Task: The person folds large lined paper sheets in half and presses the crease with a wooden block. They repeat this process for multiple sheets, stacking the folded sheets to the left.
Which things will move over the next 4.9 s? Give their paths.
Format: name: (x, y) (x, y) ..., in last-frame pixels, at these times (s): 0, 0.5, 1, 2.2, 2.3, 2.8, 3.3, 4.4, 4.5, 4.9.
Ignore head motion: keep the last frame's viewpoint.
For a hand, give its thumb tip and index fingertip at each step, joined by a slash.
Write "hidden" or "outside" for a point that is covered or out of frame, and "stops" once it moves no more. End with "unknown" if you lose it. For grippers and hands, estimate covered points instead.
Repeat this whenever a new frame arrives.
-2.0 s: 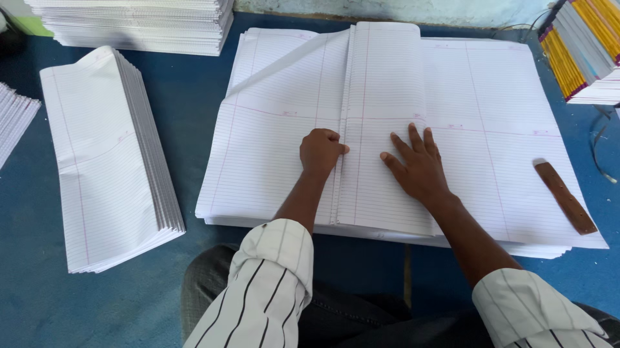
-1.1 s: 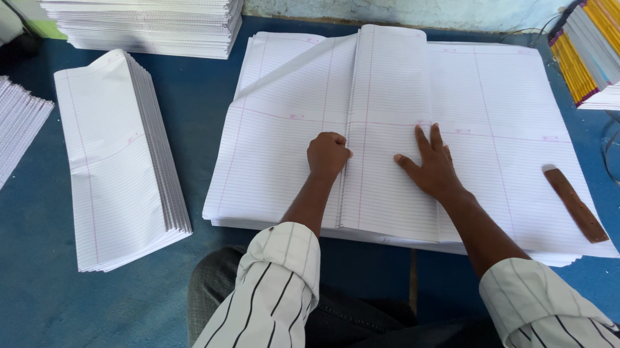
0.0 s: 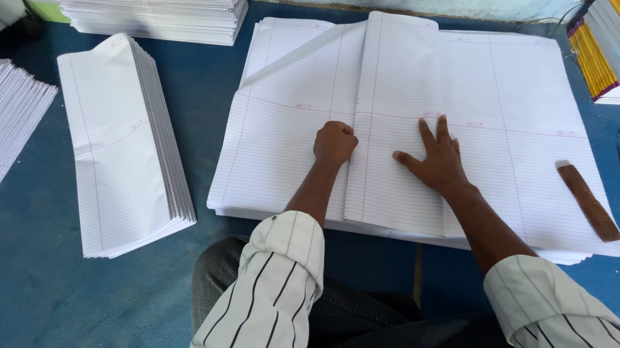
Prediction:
brown wooden block: (588, 202) (588, 202) (588, 202) hidden hidden (584, 205) (531, 162) (450, 156) (452, 151) (451, 129)
left hand: (351, 140)/(351, 134) (358, 136)/(352, 138) (349, 137)/(345, 139) (363, 141)/(361, 133) (364, 142)/(361, 133) (382, 159)/(366, 130) (383, 161)/(384, 118) (382, 160)/(387, 111) stops
right hand: (394, 155)/(425, 121) (393, 158)/(420, 126) (392, 158)/(414, 129) (507, 157)/(519, 134) (534, 170)/(546, 143) (570, 205)/(591, 194) (521, 166)/(522, 157) (439, 164)/(433, 147) (440, 160)/(435, 142) (439, 139)/(434, 123)

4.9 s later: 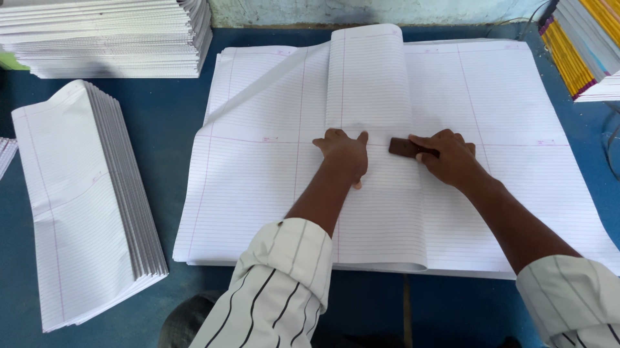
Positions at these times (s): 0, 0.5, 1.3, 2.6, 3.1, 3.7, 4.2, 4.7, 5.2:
brown wooden block: (426, 152) (421, 122) (415, 80) (415, 72) (415, 95) (422, 125) (425, 153) (430, 182) (434, 211)
left hand: (357, 186)/(361, 132) (354, 186)/(361, 133) (354, 192)/(360, 133) (355, 194)/(360, 136) (355, 190)/(354, 139) (358, 190)/(347, 148) (359, 185)/(336, 149) (361, 186)/(331, 158) (361, 185)/(330, 163)
right hand: (418, 158)/(411, 141) (414, 130)/(407, 115) (409, 88)/(405, 75) (408, 78)/(410, 63) (406, 102)/(406, 86) (413, 130)/(409, 114) (415, 156)/(409, 138) (420, 188)/(414, 169) (427, 214)/(414, 194)

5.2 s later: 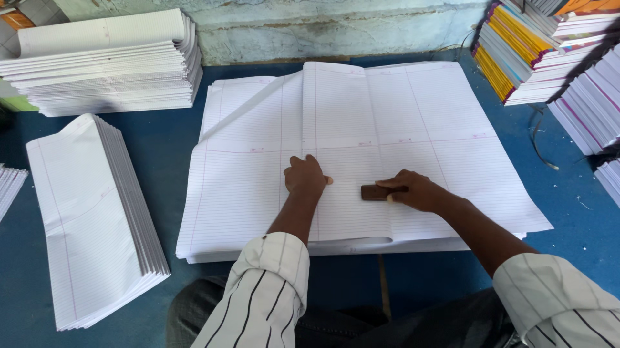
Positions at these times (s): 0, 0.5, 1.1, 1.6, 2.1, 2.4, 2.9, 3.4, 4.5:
brown wooden block: (392, 194) (396, 209) (396, 221) (398, 223) (456, 172) (521, 162) (542, 210) (542, 238) (542, 238)
right hand: (388, 199)/(377, 185) (394, 216)/(379, 204) (396, 227)/(380, 216) (399, 230)/(383, 221) (457, 173)/(449, 154) (525, 165)/(526, 147) (552, 202)/(552, 203) (561, 213)/(569, 201) (379, 185)/(394, 171)

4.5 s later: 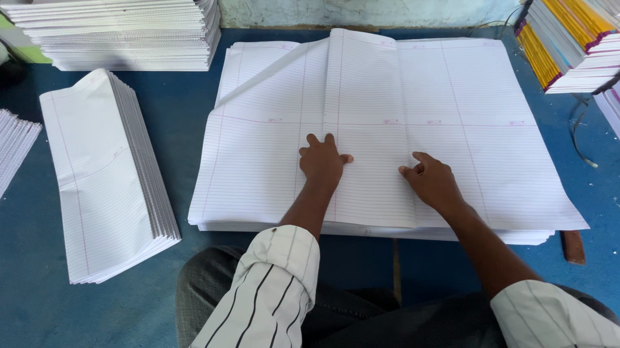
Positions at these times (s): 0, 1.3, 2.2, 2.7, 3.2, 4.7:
folded bundle of lined sheets: (367, 127) (367, 125) (367, 123) (365, 125) (344, 121) (55, 154)
left hand: (352, 159)/(328, 143) (346, 163)/(321, 145) (338, 154)/(314, 145) (336, 160)/(327, 163) (315, 158)/(302, 146) (50, 211)/(43, 202)
right hand: (401, 169)/(417, 156) (392, 167)/(400, 160) (397, 166)/(400, 159) (393, 168)/(399, 162) (367, 161)/(377, 148) (119, 202)/(131, 181)

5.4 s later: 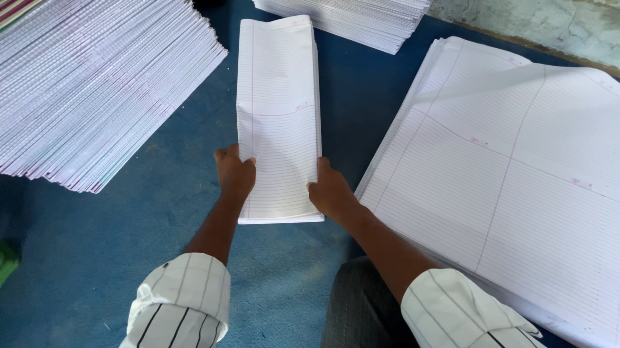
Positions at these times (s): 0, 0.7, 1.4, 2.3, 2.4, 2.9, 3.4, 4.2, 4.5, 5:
folded bundle of lined sheets: (278, 116) (279, 117) (282, 117) (274, 129) stops
bunch of large unfolded lined sheets: (533, 168) (533, 168) (533, 168) (533, 168) (533, 168) (533, 168) (533, 168) (533, 168) outside outside
left hand: (251, 160)/(241, 148) (253, 162)/(245, 145) (256, 166)/(237, 148) (334, 144)/(318, 106) (359, 152)/(355, 115) (468, 225)/(467, 208) (534, 270)/(537, 258) outside outside outside
right hand: (308, 183)/(321, 160) (312, 185)/(322, 150) (320, 190)/(327, 158) (415, 165)/(420, 146) (442, 175)/(445, 159) (536, 245)/(539, 230) outside outside outside outside

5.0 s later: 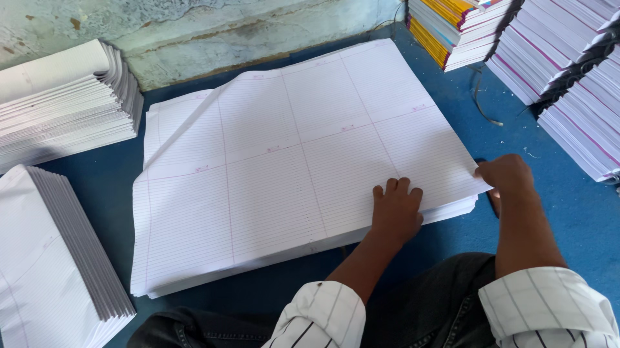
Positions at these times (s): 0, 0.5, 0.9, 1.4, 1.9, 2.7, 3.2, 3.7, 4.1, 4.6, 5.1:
left hand: (418, 217)/(417, 195) (461, 204)/(444, 186) (472, 177)/(459, 176) (462, 171)/(457, 175) (465, 166)/(454, 167) (418, 145)/(417, 147) (398, 133)/(402, 140) (385, 119)/(387, 129) (387, 105)/(388, 116) (418, 110)/(389, 115) (414, 115)/(392, 113)
right hand: (476, 173)/(490, 175) (489, 135)/(475, 156) (490, 133)/(469, 154) (485, 137)/(482, 150) (471, 158)/(470, 171) (467, 190)/(481, 197) (470, 206)/(468, 202) (470, 204)/(467, 205) stops

